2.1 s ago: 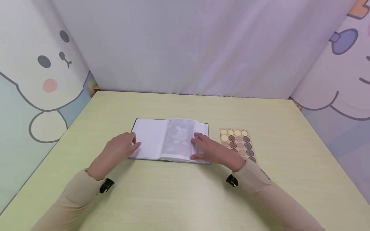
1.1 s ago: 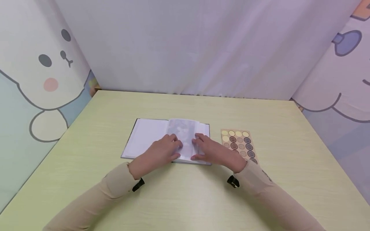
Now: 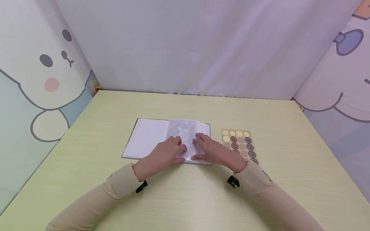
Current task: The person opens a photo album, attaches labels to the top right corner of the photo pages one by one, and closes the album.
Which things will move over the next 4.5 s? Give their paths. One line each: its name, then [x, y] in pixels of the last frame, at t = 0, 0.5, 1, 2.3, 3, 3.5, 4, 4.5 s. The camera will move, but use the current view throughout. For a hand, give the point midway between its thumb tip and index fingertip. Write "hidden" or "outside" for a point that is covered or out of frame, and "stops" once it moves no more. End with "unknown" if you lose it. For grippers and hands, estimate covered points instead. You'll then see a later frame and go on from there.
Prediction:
translucent tissue page: [183, 137] [183, 137] [182, 134] [152, 133] [149, 138] stops
left hand: [184, 157] [184, 157] [182, 154] [137, 145] [124, 155] [125, 158] [123, 157] [149, 143]

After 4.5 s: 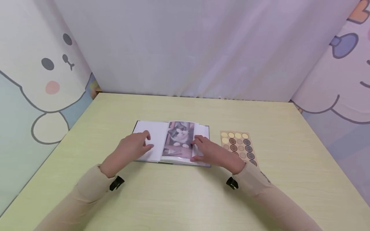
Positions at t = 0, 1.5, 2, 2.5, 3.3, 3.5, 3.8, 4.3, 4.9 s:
left hand: [148, 145] [183, 151] stops
right hand: [191, 153] [208, 145] [233, 145] stops

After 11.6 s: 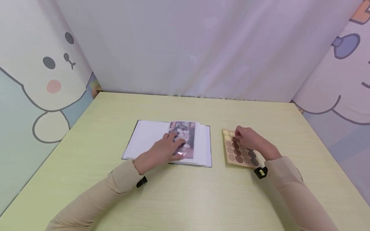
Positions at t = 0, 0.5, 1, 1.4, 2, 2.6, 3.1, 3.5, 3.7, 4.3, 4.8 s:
round brown sticker: [235, 139] [236, 140] [234, 137] [215, 130] [192, 125] stops
sheet of round stickers: [241, 148] [242, 149] [236, 137] stops
right hand: [238, 138] [239, 137] [238, 136] [218, 130] [194, 123] stops

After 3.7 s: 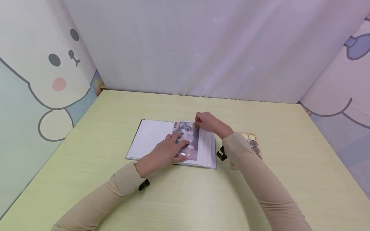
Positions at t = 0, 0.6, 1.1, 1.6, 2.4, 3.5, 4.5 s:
right hand: [197, 123] [197, 124] [197, 123] [200, 133] [195, 151] [193, 152] [198, 147]

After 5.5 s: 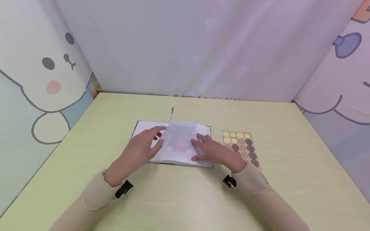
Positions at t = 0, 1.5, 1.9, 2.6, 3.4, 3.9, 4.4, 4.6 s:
cat photo album page: [166, 131] [149, 140] stops
left hand: [163, 136] [133, 149] [133, 149] [158, 147] [181, 159] [183, 158] [181, 153] [179, 151]

